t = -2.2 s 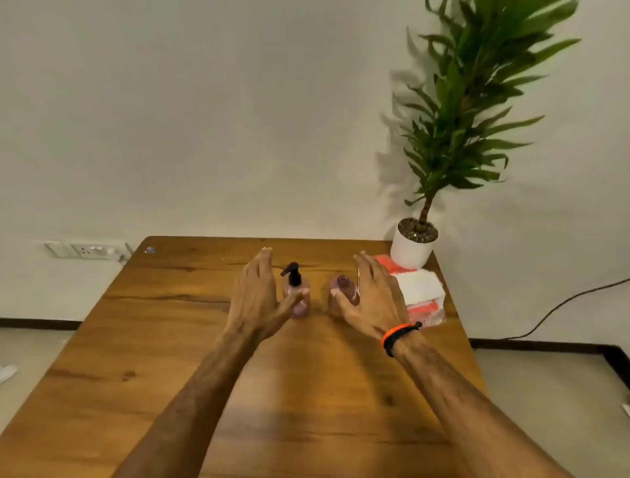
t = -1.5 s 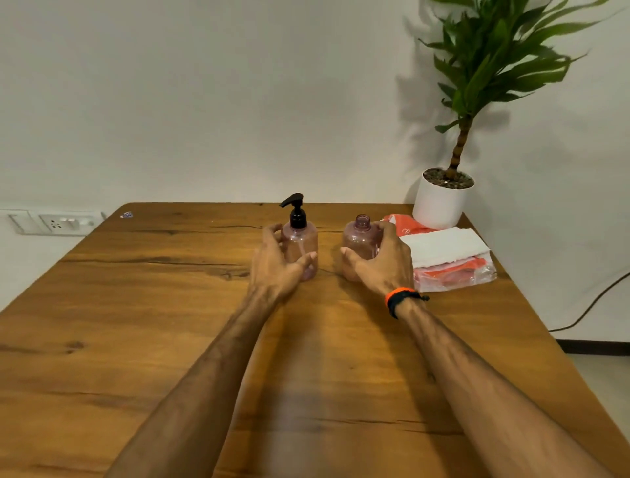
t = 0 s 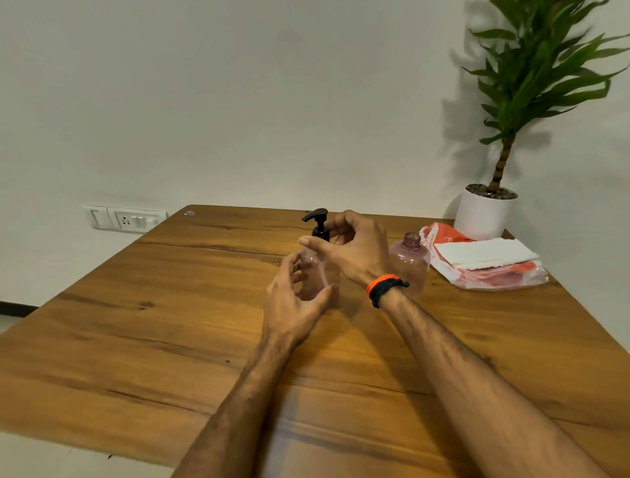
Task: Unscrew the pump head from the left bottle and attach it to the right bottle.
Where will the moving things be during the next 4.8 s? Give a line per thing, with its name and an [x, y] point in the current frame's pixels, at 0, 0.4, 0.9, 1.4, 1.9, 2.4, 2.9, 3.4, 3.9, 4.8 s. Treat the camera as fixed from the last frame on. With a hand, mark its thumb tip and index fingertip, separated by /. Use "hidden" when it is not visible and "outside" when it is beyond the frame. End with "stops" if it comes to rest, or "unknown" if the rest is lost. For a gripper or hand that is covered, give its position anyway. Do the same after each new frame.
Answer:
black pump head with tube: [320, 227] [320, 226] [321, 226] [320, 223] [320, 226] [319, 225] [321, 224] [321, 223] [337, 191] [377, 156]
right hand: [299, 235]/[323, 229] [305, 241]/[318, 230] [304, 238]/[316, 225] [309, 241]/[313, 225] [301, 242]/[313, 228] [305, 239]/[315, 223] [305, 238]/[315, 217] [303, 238]/[319, 225] [323, 201]/[330, 188] [359, 161]/[370, 151]

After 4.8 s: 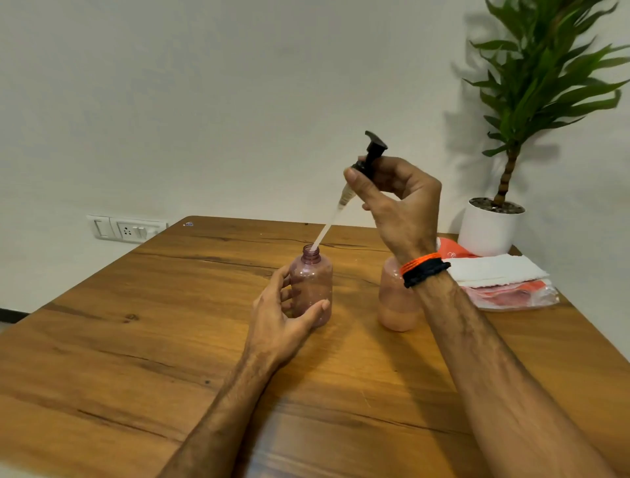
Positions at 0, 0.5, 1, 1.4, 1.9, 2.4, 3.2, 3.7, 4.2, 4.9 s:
black pump head with tube: [365, 166] [452, 140] [440, 171] [404, 230] [411, 238] [408, 242] stops
left hand: [328, 306]/[298, 257] [427, 286]/[370, 228] [428, 313]/[387, 264] stops
right hand: [346, 171]/[359, 161] [439, 143]/[451, 132] [428, 176]/[439, 164] [392, 243]/[400, 226] [395, 257]/[409, 242] [407, 264]/[401, 245] [401, 261]/[394, 241] [409, 261]/[397, 240] [410, 258]/[398, 240] [403, 266]/[409, 247]

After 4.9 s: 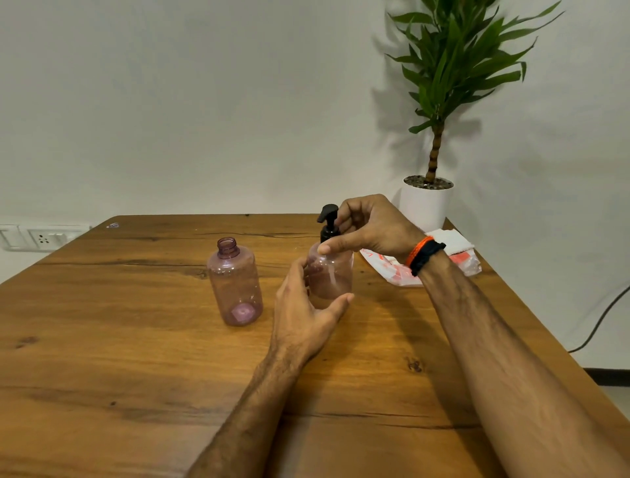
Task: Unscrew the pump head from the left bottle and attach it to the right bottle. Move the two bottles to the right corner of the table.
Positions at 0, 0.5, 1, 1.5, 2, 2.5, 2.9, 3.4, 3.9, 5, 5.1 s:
empty translucent purple bottle: [235, 285] [235, 285] [235, 285] [235, 285] [235, 285] [235, 285] [235, 285] [235, 285] [233, 281] [475, 275] [479, 277]
translucent purple bottle with liquid: [330, 276] [330, 276] [330, 276] [330, 276] [330, 276] [332, 280] [339, 260] stops
black pump head with tube: [330, 226] [329, 226] [330, 227] [330, 224] [331, 224] [331, 228] [340, 212] stops
left hand: [354, 297]/[318, 253] [354, 296]/[318, 253] [354, 296]/[319, 252] [356, 293]/[316, 253] [356, 297]/[318, 258] [339, 327]/[305, 267] [339, 307]/[318, 252] [294, 324]/[280, 293] [196, 345]/[182, 320] [405, 336]/[390, 310] [404, 335]/[389, 312]
right hand: [326, 250]/[332, 230] [327, 248]/[323, 230] [330, 241]/[318, 225] [324, 248]/[327, 225] [318, 244]/[329, 224] [356, 308]/[356, 268] [359, 293]/[347, 258] [318, 292]/[318, 278] [206, 305]/[254, 259] [441, 290]/[483, 262] [445, 291]/[488, 267]

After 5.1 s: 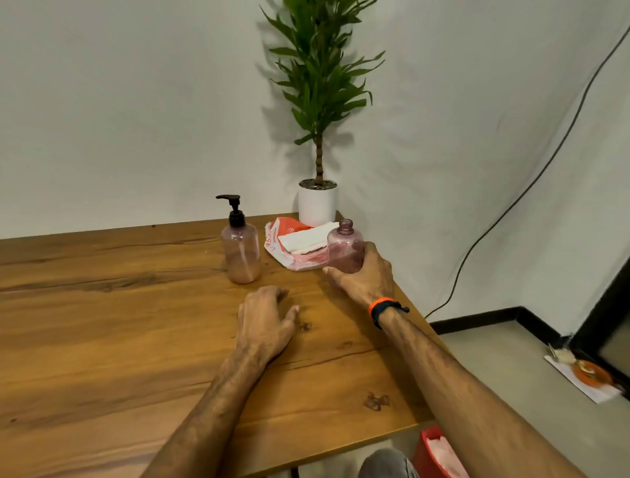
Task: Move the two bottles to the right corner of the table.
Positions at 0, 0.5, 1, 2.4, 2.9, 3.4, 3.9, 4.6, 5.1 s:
translucent purple bottle with liquid: [241, 253] [241, 253] [241, 253] [248, 284] [250, 294] [251, 295] [263, 305] [269, 306] [255, 289]
black pump head with tube: [235, 212] [235, 212] [235, 212] [229, 237] [215, 253] [218, 251] [222, 268] [233, 259] [249, 234]
left hand: [296, 305]/[286, 290] [292, 305]/[279, 289] [221, 306]/[209, 290] [160, 319]/[148, 306] [122, 326]/[110, 319] [121, 326]/[109, 319] stops
right hand: [323, 266]/[354, 244] [329, 253]/[372, 231] [246, 265]/[267, 240] [224, 278]/[216, 211] [219, 295]/[195, 232] [218, 293]/[201, 238] [235, 308]/[201, 251] [239, 303]/[218, 242] [233, 279]/[238, 205]

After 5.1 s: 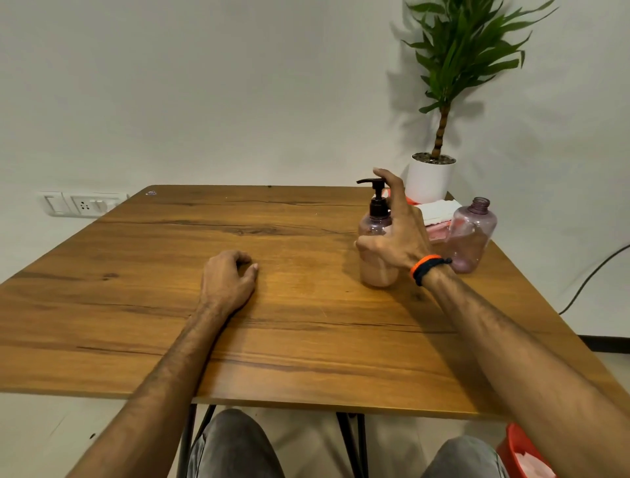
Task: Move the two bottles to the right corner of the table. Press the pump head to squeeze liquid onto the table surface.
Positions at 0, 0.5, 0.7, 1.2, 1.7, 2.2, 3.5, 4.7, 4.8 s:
translucent purple bottle with liquid: [378, 251] [367, 244] [370, 243] [340, 212] [336, 203] stops
black pump head with tube: [378, 199] [372, 198] [372, 198] [342, 173] [335, 167] stops
left hand: [255, 264]/[249, 257] [256, 264]/[249, 259] [256, 264]/[250, 259] [254, 263]/[250, 259] [255, 264]/[251, 259] [308, 251]/[302, 240] [405, 215]/[385, 218] [389, 198]/[385, 190] [390, 198]/[385, 190]
right hand: [358, 239]/[375, 169] [342, 247]/[381, 192] [349, 263]/[381, 223] [325, 229]/[353, 201] [334, 230]/[361, 208] [403, 267]/[426, 281] [415, 267]/[436, 282] stops

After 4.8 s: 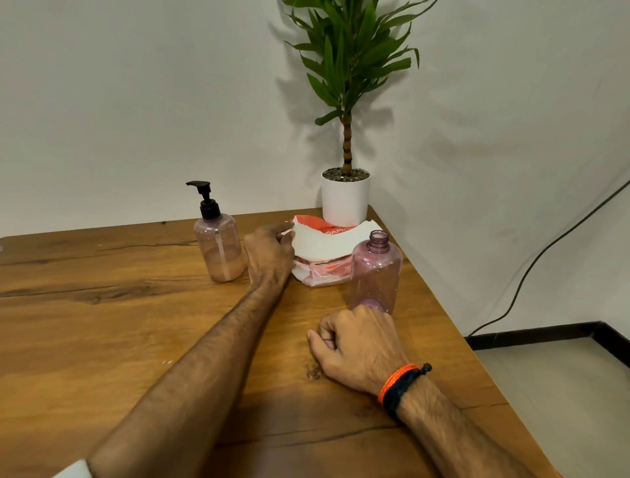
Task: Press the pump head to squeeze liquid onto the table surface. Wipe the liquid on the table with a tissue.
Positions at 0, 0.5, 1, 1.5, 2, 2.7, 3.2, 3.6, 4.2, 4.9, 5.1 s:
white tissue sheet: [332, 242] [330, 244] [329, 240] [302, 235] [233, 249] [144, 339] [136, 276] [135, 326] [129, 345] [97, 444] outside
left hand: [290, 229]/[285, 219] [290, 237]/[284, 227] [291, 231]/[292, 228] [268, 237]/[271, 229] [210, 280]/[197, 277] [128, 336]/[115, 324] [62, 366]/[68, 348] [70, 373]/[74, 358] [71, 372]/[78, 356] [62, 383]/[72, 365] [61, 384]/[70, 367]
right hand: [307, 328]/[339, 345] [307, 328]/[335, 342] [306, 327]/[336, 342] [305, 326]/[338, 345] [234, 281]/[242, 302] [152, 317]/[168, 308] [174, 274]/[167, 274] [164, 327]/[165, 321] [139, 353]/[139, 330] [124, 453]/[107, 421] [96, 474]/[101, 467]

